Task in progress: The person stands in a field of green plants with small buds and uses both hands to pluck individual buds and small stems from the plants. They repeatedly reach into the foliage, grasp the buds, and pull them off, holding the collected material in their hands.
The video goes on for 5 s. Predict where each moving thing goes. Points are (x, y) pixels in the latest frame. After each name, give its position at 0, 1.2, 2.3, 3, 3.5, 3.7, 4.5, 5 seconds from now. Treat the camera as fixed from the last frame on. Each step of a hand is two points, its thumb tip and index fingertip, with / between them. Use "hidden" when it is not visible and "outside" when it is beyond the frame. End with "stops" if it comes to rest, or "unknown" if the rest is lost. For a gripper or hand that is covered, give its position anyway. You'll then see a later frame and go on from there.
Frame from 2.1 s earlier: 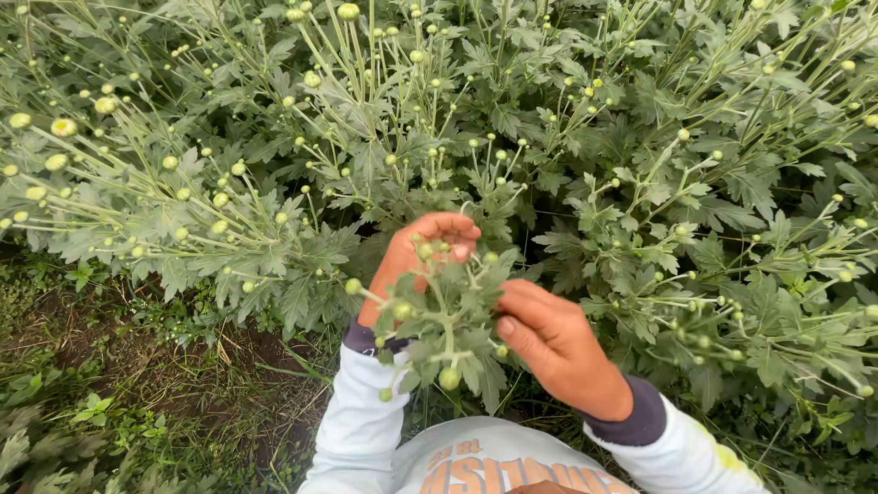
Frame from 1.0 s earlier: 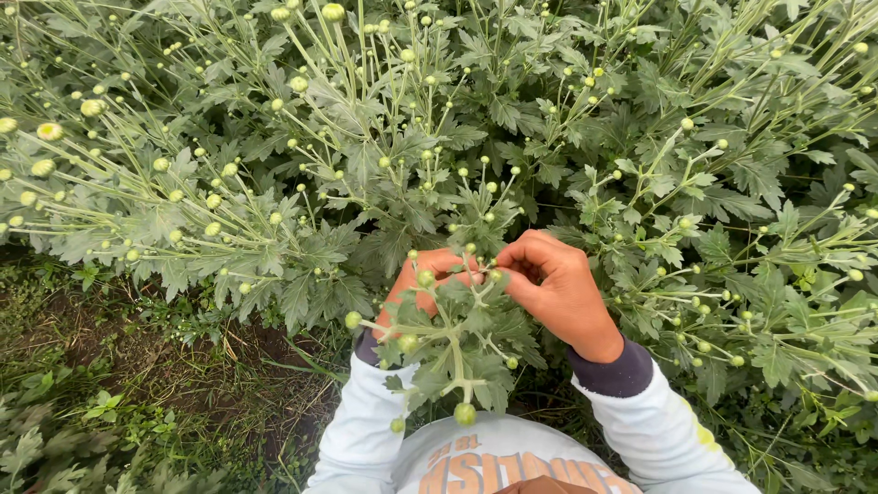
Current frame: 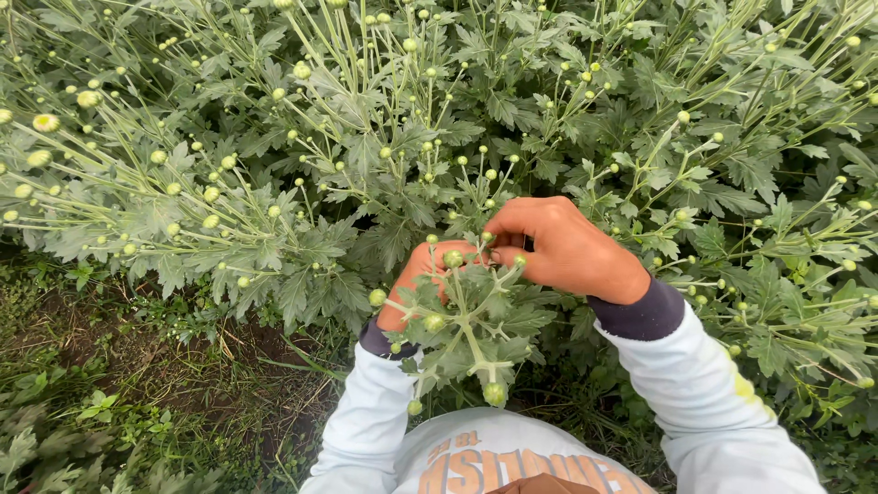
leafy chrysanthemum stalk with green buds: (464, 320) (589, 230) (630, 238) (632, 242) (633, 236) (629, 231) (617, 230) (609, 204)
left hand: (481, 280)/(490, 268) (515, 215)/(513, 199) (544, 273)/(549, 261) (547, 281)/(551, 263) (551, 280)/(550, 265) (548, 278)/(554, 263) (544, 278)/(549, 271) (542, 255)/(547, 250)
right hand: (496, 251)/(490, 247) (557, 264)/(567, 234) (561, 301)/(564, 286) (575, 292)/(568, 285) (571, 288)/(566, 282) (573, 286)/(566, 282) (567, 294)/(558, 282) (567, 262)/(561, 263)

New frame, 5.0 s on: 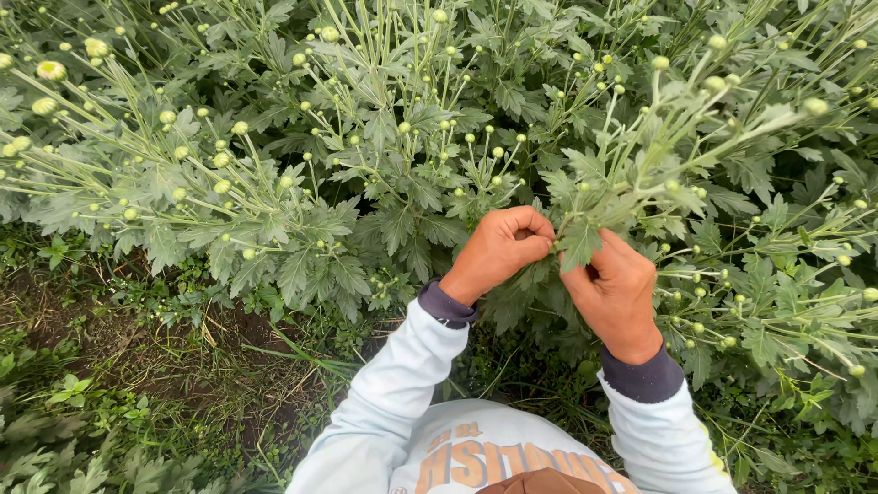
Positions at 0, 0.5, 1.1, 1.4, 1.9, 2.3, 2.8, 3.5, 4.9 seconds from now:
leafy chrysanthemum stalk with green buds: (620, 192) (581, 175) (535, 203) (505, 184) (457, 170) (479, 185) (460, 167) (464, 175) (463, 165)
left hand: (550, 241)/(556, 236) (521, 270)/(501, 220) (517, 258)/(511, 237) (480, 258)/(488, 254) (444, 263)/(462, 228) (474, 263)/(475, 253) (474, 237)/(478, 239) (480, 248)/(486, 255) (463, 232)/(472, 228)
right hand: (575, 248)/(569, 249) (588, 256)/(581, 246) (536, 269)/(529, 264) (509, 257)/(517, 249) (492, 256)/(493, 241) (491, 264)/(495, 254) (490, 261)/(492, 249) (517, 273)/(512, 253) (499, 265)/(502, 252)

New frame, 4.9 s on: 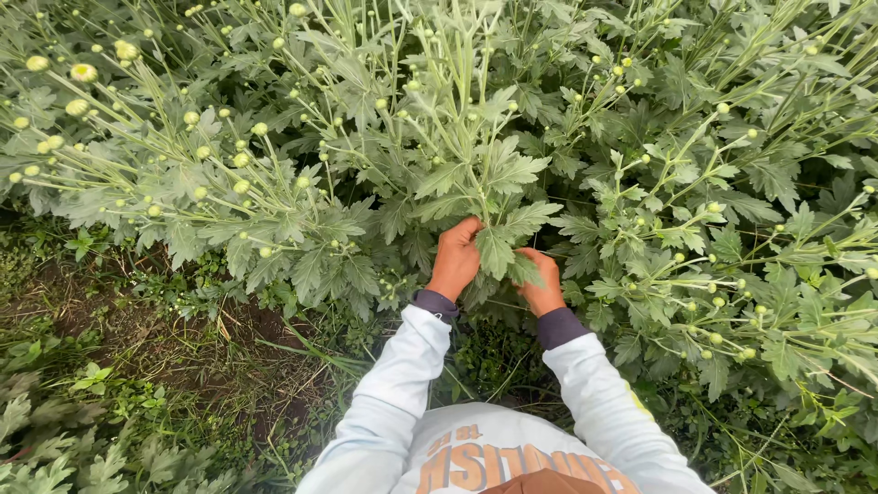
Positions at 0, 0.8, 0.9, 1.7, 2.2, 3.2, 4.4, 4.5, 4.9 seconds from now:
leafy chrysanthemum stalk with green buds: (477, 167) (472, 181) (472, 182) (455, 173) (452, 172) (429, 164) (455, 157) (453, 155) (440, 143)
left hand: (477, 235)/(486, 231) (492, 257)/(496, 259) (489, 254)/(494, 260) (471, 247)/(481, 244) (472, 254)/(480, 244) (461, 241)/(464, 230) (474, 236)/(476, 229) (475, 233)/(476, 225) (465, 212)/(470, 208)
right hand: (512, 269)/(515, 255) (517, 277)/(515, 281) (517, 278)/(514, 282) (499, 275)/(499, 277) (499, 282)/(503, 283) (501, 286)/(502, 278) (511, 263)/(510, 260) (512, 263)/(512, 260) (511, 331)/(503, 320)

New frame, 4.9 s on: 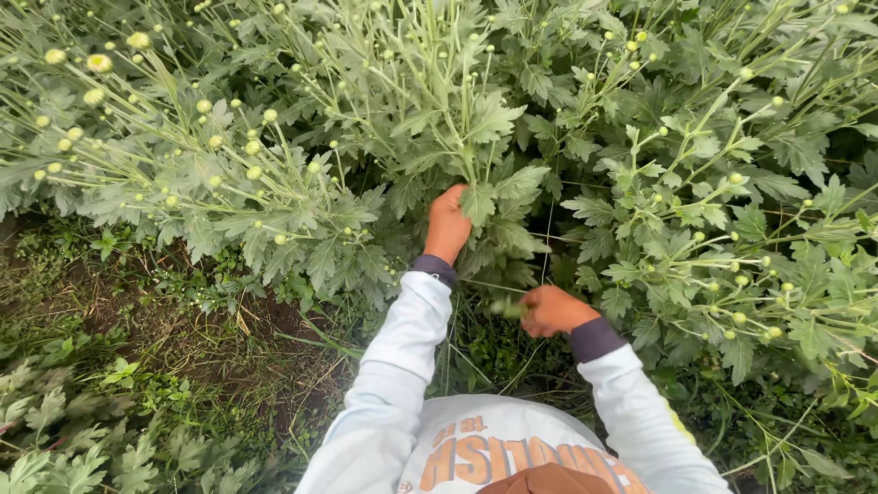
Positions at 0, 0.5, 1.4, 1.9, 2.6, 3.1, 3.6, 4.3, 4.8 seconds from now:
leafy chrysanthemum stalk with green buds: (450, 126) (473, 134) (466, 133) (472, 150) (593, 142) (512, 123) (523, 155) stops
chrysanthemum stalk with yellowish buds: (379, 79) (379, 79) (379, 79) (379, 79) (379, 79) (379, 79) (401, 90) (410, 125) (409, 123)
left hand: (477, 197)/(482, 194) (483, 207)/(492, 200) (488, 210)/(492, 208) (485, 218)/(492, 211) (548, 233)/(544, 225) (454, 171)/(446, 132) (475, 169)/(473, 158) (466, 209)/(474, 189) (472, 209)/(473, 201)
right hand: (527, 318)/(519, 307) (513, 262)/(516, 261) (509, 273)/(510, 280) (508, 274)/(512, 282) (499, 218)/(508, 204) (467, 147)/(480, 122) (485, 174)/(485, 168) (497, 206)/(499, 194) (502, 207)/(502, 200)

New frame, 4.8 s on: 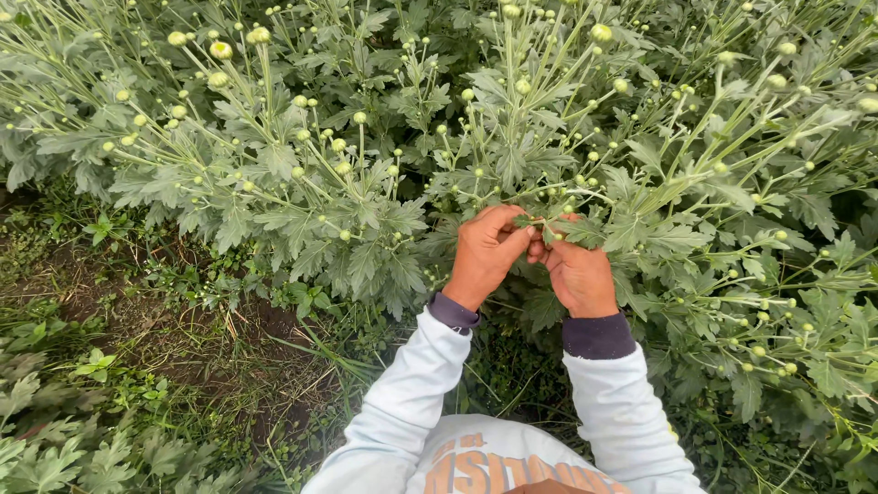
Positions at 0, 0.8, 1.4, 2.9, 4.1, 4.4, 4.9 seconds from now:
chrysanthemum stalk with yellowish buds: (519, 137) (528, 141) (524, 130) (505, 154) (523, 171) (524, 161) (532, 143)
left hand: (523, 227)/(524, 220) (554, 228)/(552, 230) (523, 227)/(531, 233) (530, 246)/(540, 241) (541, 272)/(552, 265) (529, 271)/(538, 250) (508, 230)/(513, 216)
right hand: (546, 229)/(546, 222) (552, 231)/(552, 222) (557, 248)/(568, 233) (556, 251)/(551, 235) (537, 218)/(523, 219) (539, 228)/(540, 216) (598, 215)/(599, 199)

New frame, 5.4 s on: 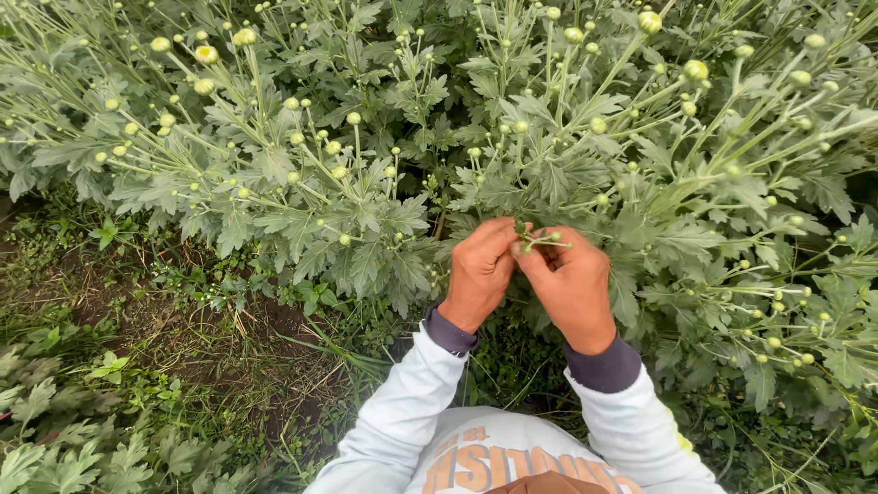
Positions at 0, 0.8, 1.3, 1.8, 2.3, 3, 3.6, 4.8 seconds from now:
chrysanthemum stalk with yellowish buds: (556, 151) (566, 156) (561, 163) (578, 151) (577, 157) (586, 162) (586, 163) (589, 200)
left hand: (519, 240)/(529, 226) (522, 246)/(527, 241) (523, 247)/(528, 238) (531, 249)/(533, 236) (506, 241)/(511, 233) (501, 214)/(504, 211) (499, 239)/(505, 230) (516, 270)/(520, 264)
right hand: (522, 241)/(532, 241) (571, 245)/(555, 271) (556, 268)/(552, 266) (560, 269)/(550, 276) (571, 264)/(567, 268) (550, 316)/(522, 316) (517, 238)/(516, 229) (565, 293)/(560, 291)

